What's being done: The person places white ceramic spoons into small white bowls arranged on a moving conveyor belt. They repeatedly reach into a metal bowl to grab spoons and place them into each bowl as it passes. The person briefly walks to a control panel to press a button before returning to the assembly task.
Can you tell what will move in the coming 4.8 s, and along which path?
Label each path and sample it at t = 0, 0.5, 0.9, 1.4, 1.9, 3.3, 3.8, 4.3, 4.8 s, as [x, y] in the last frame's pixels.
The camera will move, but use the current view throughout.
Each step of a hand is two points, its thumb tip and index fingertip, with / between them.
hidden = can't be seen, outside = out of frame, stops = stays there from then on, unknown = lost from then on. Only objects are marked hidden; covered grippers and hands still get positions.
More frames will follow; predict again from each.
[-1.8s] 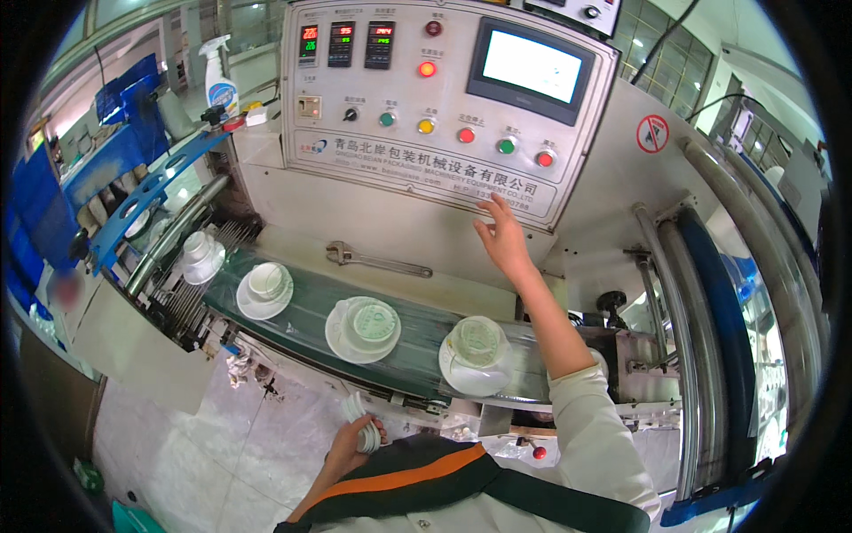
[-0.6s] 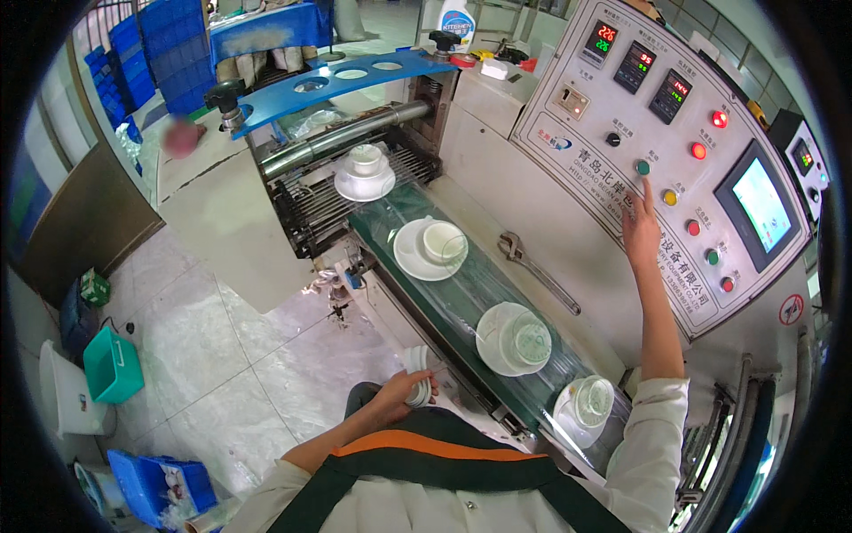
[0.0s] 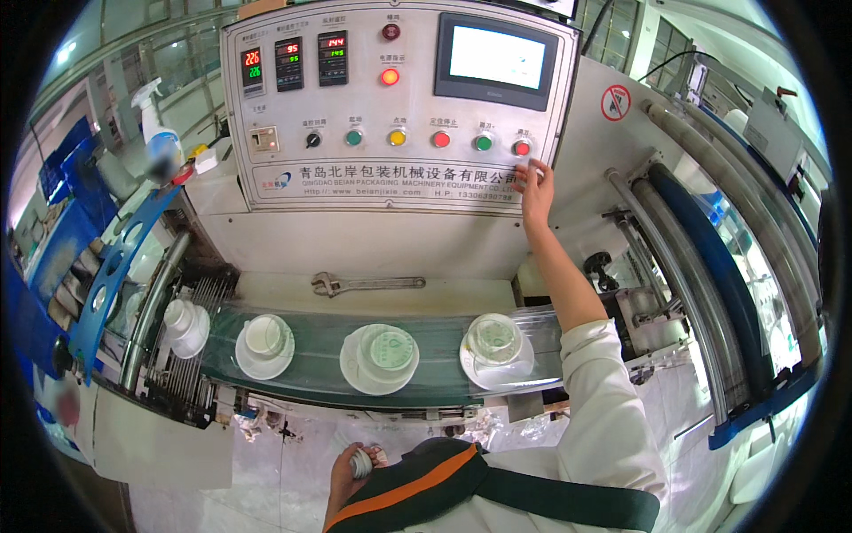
bunch of white ceramic spoons: [359, 461] [321, 473] hidden hidden hidden [496, 511] outside [707, 502] [760, 417]
left hand: [352, 444]/[366, 447] [331, 470]/[328, 474] [346, 480]/[341, 486] [361, 472]/[356, 478] [360, 477]/[355, 481] [500, 518]/[500, 523] outside [707, 508]/[701, 511] [763, 419]/[759, 422]
right hand: [530, 168]/[530, 162] [530, 151]/[531, 150] [531, 150]/[532, 150] [546, 142]/[546, 142] [537, 142]/[538, 141] [508, 513]/[498, 506] outside [709, 506]/[705, 504] [746, 445]/[742, 445]

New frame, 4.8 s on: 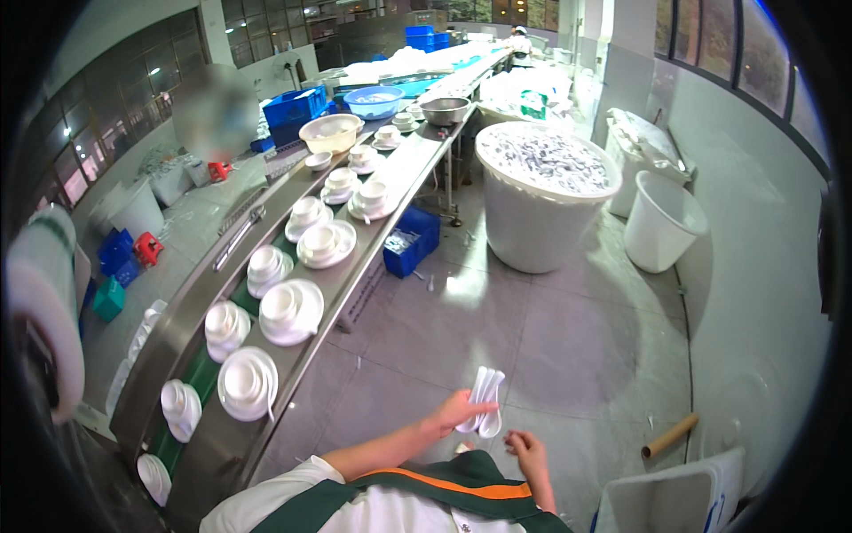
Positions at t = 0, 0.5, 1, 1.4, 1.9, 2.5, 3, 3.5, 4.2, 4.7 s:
bunch of white ceramic spoons: [483, 402] [446, 222] [370, 155] [361, 151] [366, 168] [354, 164] [364, 162] [371, 153] hidden hidden
stainless steel bowl: [446, 111] [446, 111] [446, 111] [446, 111] [446, 111] [446, 111] [449, 117] [447, 126] stops
white ceramic spoon: hidden hidden hidden hidden hidden hidden hidden hidden [437, 127] [424, 110]
left hand: [495, 404]/[494, 406] [453, 218]/[454, 223] [375, 155]/[369, 157] [364, 149]/[367, 154] [366, 163]/[364, 172] [356, 158]/[357, 169] [360, 155]/[365, 166] [371, 145]/[370, 156] [390, 127]/[386, 127] [437, 130]/[433, 133]
right hand: [513, 436]/[509, 434] [503, 278]/[499, 279] [492, 144]/[488, 147] [476, 100]/[473, 102] [459, 93]/[456, 95] [461, 92]/[458, 91] [462, 109]/[455, 108] [455, 118]/[446, 116] [449, 126]/[443, 127] [436, 106]/[433, 106]

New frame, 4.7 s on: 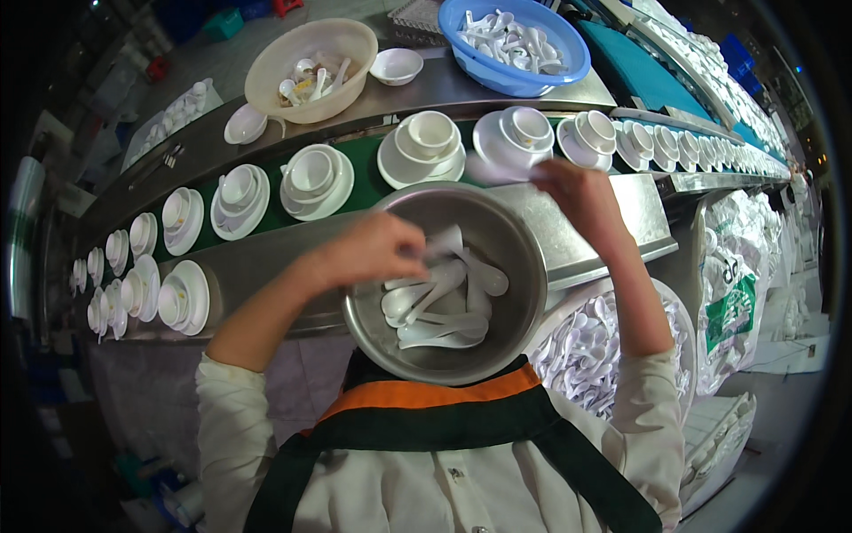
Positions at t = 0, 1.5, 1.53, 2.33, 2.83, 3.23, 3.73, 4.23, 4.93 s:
white ceramic spoon: hidden [494, 201] [504, 189] [483, 168] hidden hidden hidden hidden hidden
white ceramic spoon: hidden [452, 315] [453, 316] [456, 237] [468, 203] [447, 144] hidden hidden hidden
white ceramic spoon: hidden hidden hidden [421, 229] [434, 200] hidden hidden hidden hidden
small bunch of white ceramic spoons: hidden hidden hidden [448, 329] [448, 329] [448, 329] [448, 329] [448, 329] [471, 325]
left hand: [416, 263]/[408, 256] [422, 317]/[425, 309] [424, 317]/[425, 311] [443, 233]/[426, 252] [453, 203]/[434, 226] [454, 127]/[461, 155] [416, 162]/[418, 170] [426, 212]/[406, 209] [446, 350]/[442, 323]
right hand: [534, 191]/[535, 181] [503, 193]/[500, 187] [509, 180]/[507, 177] [529, 197]/[527, 190] [503, 166]/[487, 163] [570, 174]/[566, 172] [492, 225]/[491, 210] [493, 280]/[491, 268] [467, 230]/[456, 219]

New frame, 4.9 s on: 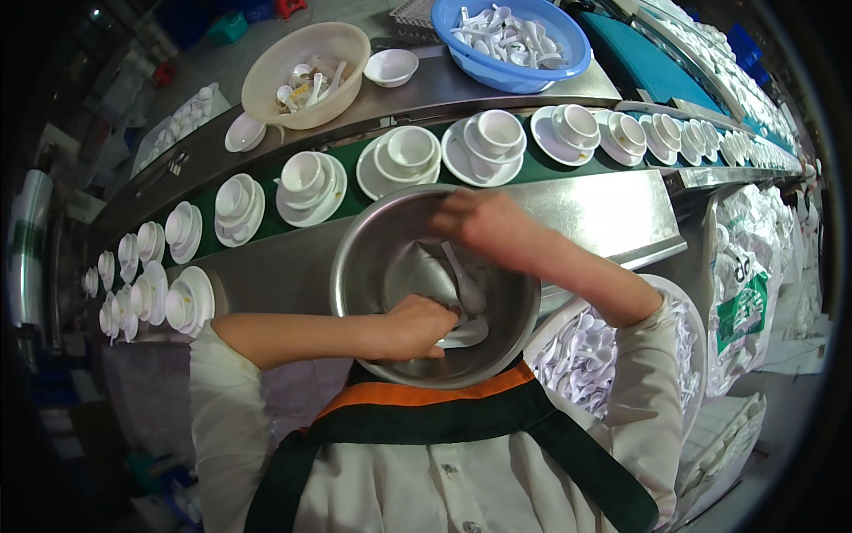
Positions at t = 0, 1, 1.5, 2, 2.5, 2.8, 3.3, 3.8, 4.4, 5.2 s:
stainless steel bowl: [435, 286] [435, 286] [435, 286] [435, 286] [435, 286] [435, 286] [440, 280] [529, 385] [586, 439] [564, 422]
small bunch of white ceramic spoons: [461, 332] [373, 165] [392, 144] [398, 129] [429, 139] [472, 132] hidden hidden hidden hidden
left hand: [442, 354]/[438, 327] [423, 170]/[412, 172] [410, 159]/[396, 163] [410, 110]/[411, 121] [443, 101]/[446, 121] [462, 101]/[468, 115] [383, 212]/[383, 208] [434, 328]/[462, 293] [537, 412]/[579, 393] [525, 397]/[523, 399]
right hand: [458, 233]/[447, 222] [513, 173]/[517, 170] [496, 155]/[510, 156] [448, 148]/[441, 152] [490, 165]/[492, 173] [484, 151]/[484, 153] [541, 200]/[537, 194] [484, 436]/[529, 416] [497, 486]/[542, 490] [563, 433]/[581, 422]

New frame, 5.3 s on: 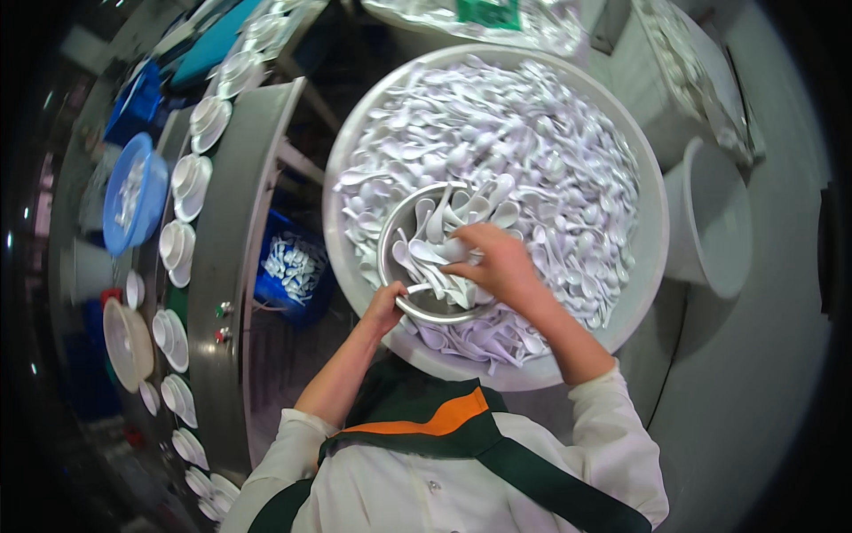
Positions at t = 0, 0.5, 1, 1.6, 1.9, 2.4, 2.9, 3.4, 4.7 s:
stainless steel bowl: [446, 252] [245, 420] [233, 445] [211, 377] stops
white ceramic spoon: [446, 249] [238, 241] hidden hidden hidden hidden hidden hidden hidden
white ceramic spoon: hidden hidden [211, 437] [209, 427] [186, 437] [189, 437] hidden hidden hidden
white ceramic spoon: hidden hidden hidden hidden [210, 366] [206, 367] [191, 309] hidden hidden
left hand: [400, 293]/[402, 296] [261, 460]/[264, 461] [245, 473]/[251, 466] [223, 433]/[221, 430] [186, 438]/[185, 440] [189, 435]/[189, 435] [180, 406]/[178, 406] [199, 419]/[193, 415] [188, 383]/[186, 384]
right hand: [452, 269]/[459, 238] [237, 222]/[246, 219] [198, 395]/[190, 391] [178, 397]/[173, 395] [179, 341]/[176, 340] [180, 371]/[185, 369] [189, 320]/[183, 317] [187, 388]/[181, 386] [178, 318]/[170, 314]

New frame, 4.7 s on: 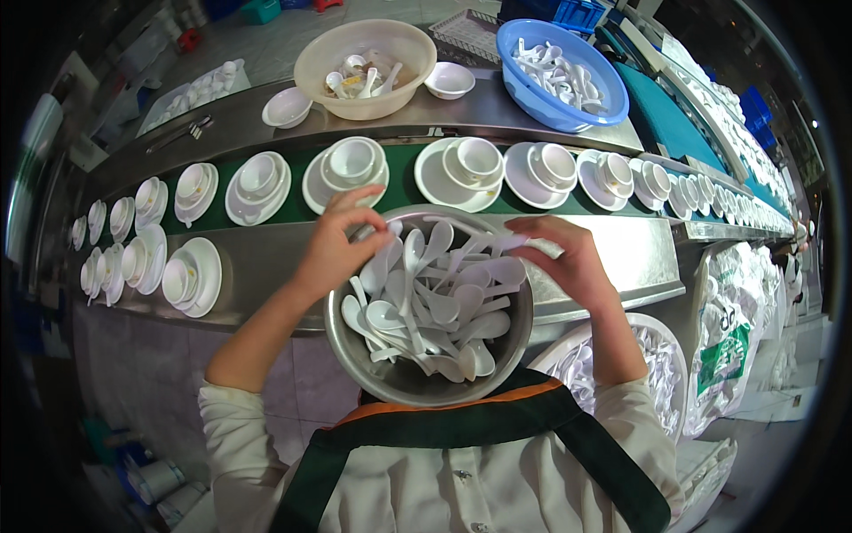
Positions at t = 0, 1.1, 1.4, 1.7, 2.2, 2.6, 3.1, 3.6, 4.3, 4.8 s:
white ceramic spoon: hidden [527, 203] [487, 182] hidden hidden hidden hidden hidden hidden hidden
white ceramic spoon: hidden hidden hidden [477, 251] [518, 258] [535, 199] hidden hidden hidden hidden
white ceramic spoon: hidden hidden hidden hidden hidden [474, 266] [484, 260] [529, 186] hidden hidden
left hand: [383, 235]/[379, 228] [403, 268]/[422, 261] [413, 278]/[417, 272] [413, 169]/[405, 177] [411, 161]/[410, 163] [395, 161]/[394, 165] [357, 151]/[352, 145] [433, 255]/[431, 246] [445, 251]/[445, 233] [463, 264]/[467, 247]
right hand: [520, 247]/[520, 229] [537, 205]/[536, 199] [493, 191]/[508, 177] [497, 255]/[493, 232] [554, 258]/[563, 247] [550, 201]/[553, 200] [509, 245]/[509, 233] [535, 191]/[538, 185] [534, 205]/[538, 199] [498, 236]/[493, 217]

